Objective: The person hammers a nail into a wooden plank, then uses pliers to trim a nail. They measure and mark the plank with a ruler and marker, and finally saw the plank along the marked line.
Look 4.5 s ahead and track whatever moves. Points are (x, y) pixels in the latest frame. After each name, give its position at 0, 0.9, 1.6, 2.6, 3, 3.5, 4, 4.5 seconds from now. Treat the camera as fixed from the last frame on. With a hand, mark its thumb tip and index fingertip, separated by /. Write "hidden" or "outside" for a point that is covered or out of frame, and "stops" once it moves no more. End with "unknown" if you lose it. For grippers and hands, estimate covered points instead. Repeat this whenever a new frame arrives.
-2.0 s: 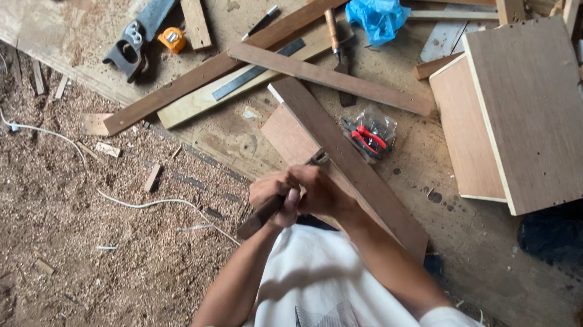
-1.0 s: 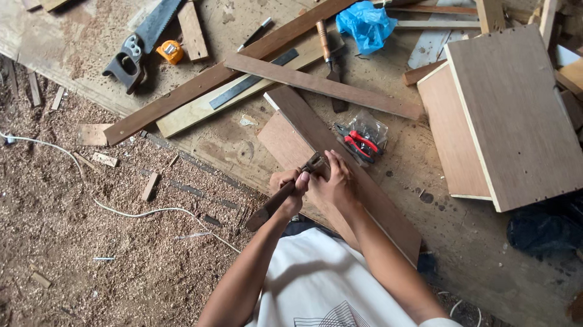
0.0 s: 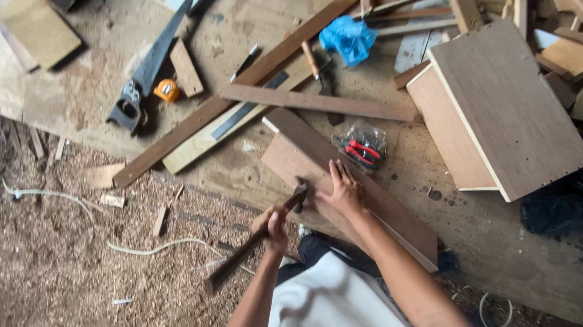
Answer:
claw hammer with dark wooden handle: (264, 232) (276, 150) (268, 114) (277, 113) stops
red-handled pliers: (359, 153) (359, 153) (361, 148) (359, 171) (343, 191) (352, 188) (351, 177) (347, 184)
left hand: (274, 206)/(286, 209) (278, 145)/(274, 153) (270, 122)/(264, 110) (309, 179)/(317, 151) (310, 180)/(319, 153) (325, 187)/(327, 180) (321, 177)/(322, 172) (319, 183)/(322, 179)
right hand: (317, 190)/(333, 153) (320, 178)/(325, 165) (358, 165)/(377, 150) (357, 188)/(359, 194) (353, 197)/(352, 208) (362, 186)/(367, 199) (356, 189)/(358, 191) (360, 191)/(359, 195)

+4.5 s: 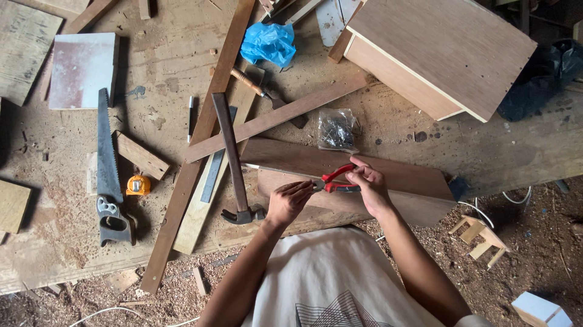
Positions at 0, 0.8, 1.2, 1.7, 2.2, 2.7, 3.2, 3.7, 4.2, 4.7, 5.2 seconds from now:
red-handled pliers: (336, 180) (338, 184) (342, 175) (342, 159) (341, 154) (337, 157) (335, 157) (335, 158) (340, 144) (338, 141) (348, 135)
L-shaped joined plywood planks: (348, 182) (350, 181) (350, 180) (360, 173) (360, 173) (360, 173) (360, 173) (360, 173) (360, 173) (360, 173) (356, 167)
left hand: (311, 192)/(311, 188) (311, 194)/(314, 189) (316, 188)/(315, 185) (321, 183)/(318, 182) (324, 182)/(315, 172) (326, 182)/(322, 179) (328, 183)/(322, 179) (370, 170)/(309, 149) (358, 143)/(320, 132) (358, 142)/(325, 130) (316, 173)/(303, 155)
right hand: (351, 174)/(352, 177) (345, 196)/(360, 161) (349, 186)/(361, 148) (352, 170)/(353, 132) (350, 160)/(343, 127) (344, 141)/(325, 136) (335, 140)/(322, 144) (327, 141)/(325, 146) (326, 138)/(326, 142) (326, 137)/(325, 142) (356, 105)/(343, 108)

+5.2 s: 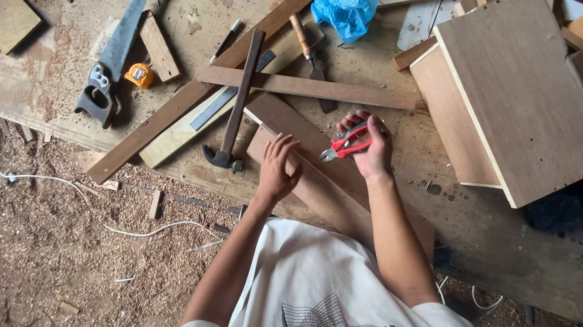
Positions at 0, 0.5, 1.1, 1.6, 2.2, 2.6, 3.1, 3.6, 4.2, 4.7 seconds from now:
claw hammer with dark wooden handle: (240, 101) (240, 101) (240, 101) (240, 101) (240, 101) (240, 101) (240, 101) (240, 101) (239, 98) (251, 101)
red-handled pliers: (348, 144) (355, 151) (374, 153) (378, 144) stops
L-shaped joined plywood planks: (339, 180) (336, 181) (336, 183) (341, 193) (343, 193) (335, 196) (331, 192) (344, 196) (339, 199) (336, 200)
left hand: (300, 166)/(297, 141) (310, 173)/(303, 152) (287, 159)/(248, 132) (285, 157)/(252, 149) (267, 160)/(246, 167) (243, 138)/(228, 158) (240, 127)/(227, 109) (244, 151)/(234, 145) (245, 124)/(228, 109) (247, 111)/(256, 95)
right hand: (372, 119)/(358, 116) (386, 127)/(375, 124) (406, 137)/(405, 135) (339, 172)/(342, 169) (314, 164)/(331, 168) (314, 157)/(322, 161) (306, 175)/(312, 162) (317, 167)/(318, 163) (322, 154)/(316, 158) (320, 156)/(317, 155)

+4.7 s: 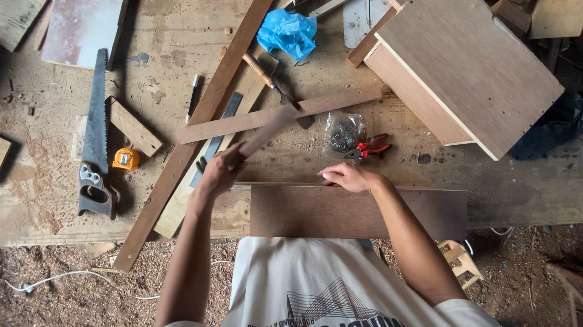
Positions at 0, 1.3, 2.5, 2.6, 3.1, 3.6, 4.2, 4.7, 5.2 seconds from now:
claw hammer with dark wooden handle: (246, 151) (356, 172) (366, 193) (365, 190) (368, 190) (367, 189) (362, 195) (356, 200) (359, 200)
L-shaped joined plywood planks: (355, 212) (360, 204) (362, 189) stops
left hand: (245, 161)/(248, 143) (291, 177)/(286, 177) (317, 220)/(300, 158) (317, 220)/(300, 158) (317, 221)/(299, 157) stops
right hand: (326, 177)/(321, 175) (347, 185)/(349, 178) (381, 220)/(385, 207) (379, 220)/(384, 206) (383, 219)/(389, 203) (384, 225)/(390, 208) (377, 225)/(381, 208) (370, 228)/(379, 212) (369, 223)/(375, 208)

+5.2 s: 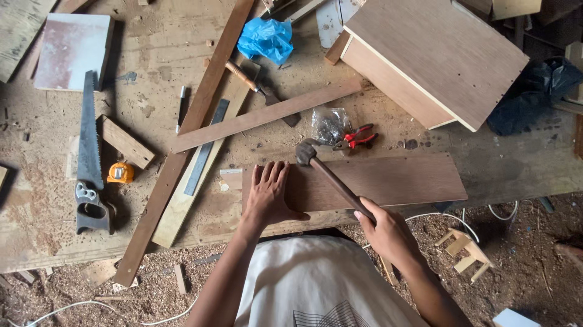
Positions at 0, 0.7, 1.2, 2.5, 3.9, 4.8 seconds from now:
claw hammer with dark wooden handle: (344, 191) (345, 176) (348, 171) (374, 151) (365, 108) (382, 119)
L-shaped joined plywood planks: (349, 183) (350, 189) (351, 187) (318, 172) (299, 182) (296, 193)
left hand: (305, 222)/(284, 162) (305, 226)/(304, 171) (308, 222)/(308, 165) (283, 218)/(262, 172) (242, 196)/(245, 189) (241, 197)/(217, 190)
right hand: (356, 212)/(361, 198) (356, 196)/(363, 184) (360, 194)/(361, 189) (376, 161)/(372, 140) (357, 120)/(351, 104) (325, 171)/(318, 152)

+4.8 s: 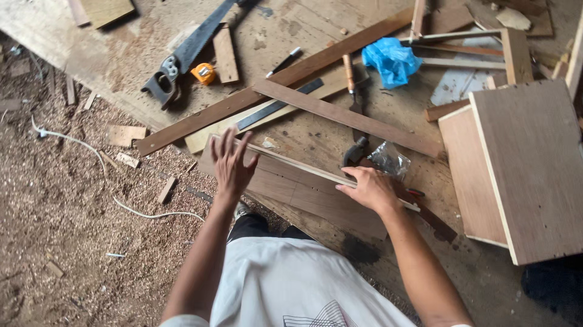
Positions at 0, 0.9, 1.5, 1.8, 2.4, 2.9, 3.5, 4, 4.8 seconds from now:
L-shaped joined plywood planks: (301, 186) (218, 185) (135, 136) (109, 77) (155, 87) (153, 68) (133, 61) (110, 38) (71, 20)
black and white marker: (284, 62) (284, 62) (284, 62) (284, 62) (284, 62) (280, 40) (238, 49) (183, 69) (188, 98)
hand saw: (189, 53) (189, 53) (189, 53) (189, 53) (189, 53) (189, 53) (189, 53) (189, 53) (185, 28)
left hand: (258, 155)/(247, 134) (223, 189)/(227, 187) (132, 149)/(136, 146) (99, 95)/(101, 88) (150, 55)/(146, 67) (157, 47)/(154, 57) (148, 47)/(146, 45) (146, 64)/(157, 62) (102, 48)/(112, 48)
right hand: (337, 187)/(343, 170) (258, 187)/(258, 177) (173, 151)/(183, 153) (165, 119)/(178, 127) (265, 70)/(273, 68) (285, 70)/(286, 74) (252, 82)/(261, 82) (207, 87)/(203, 98) (195, 102)/(207, 99)

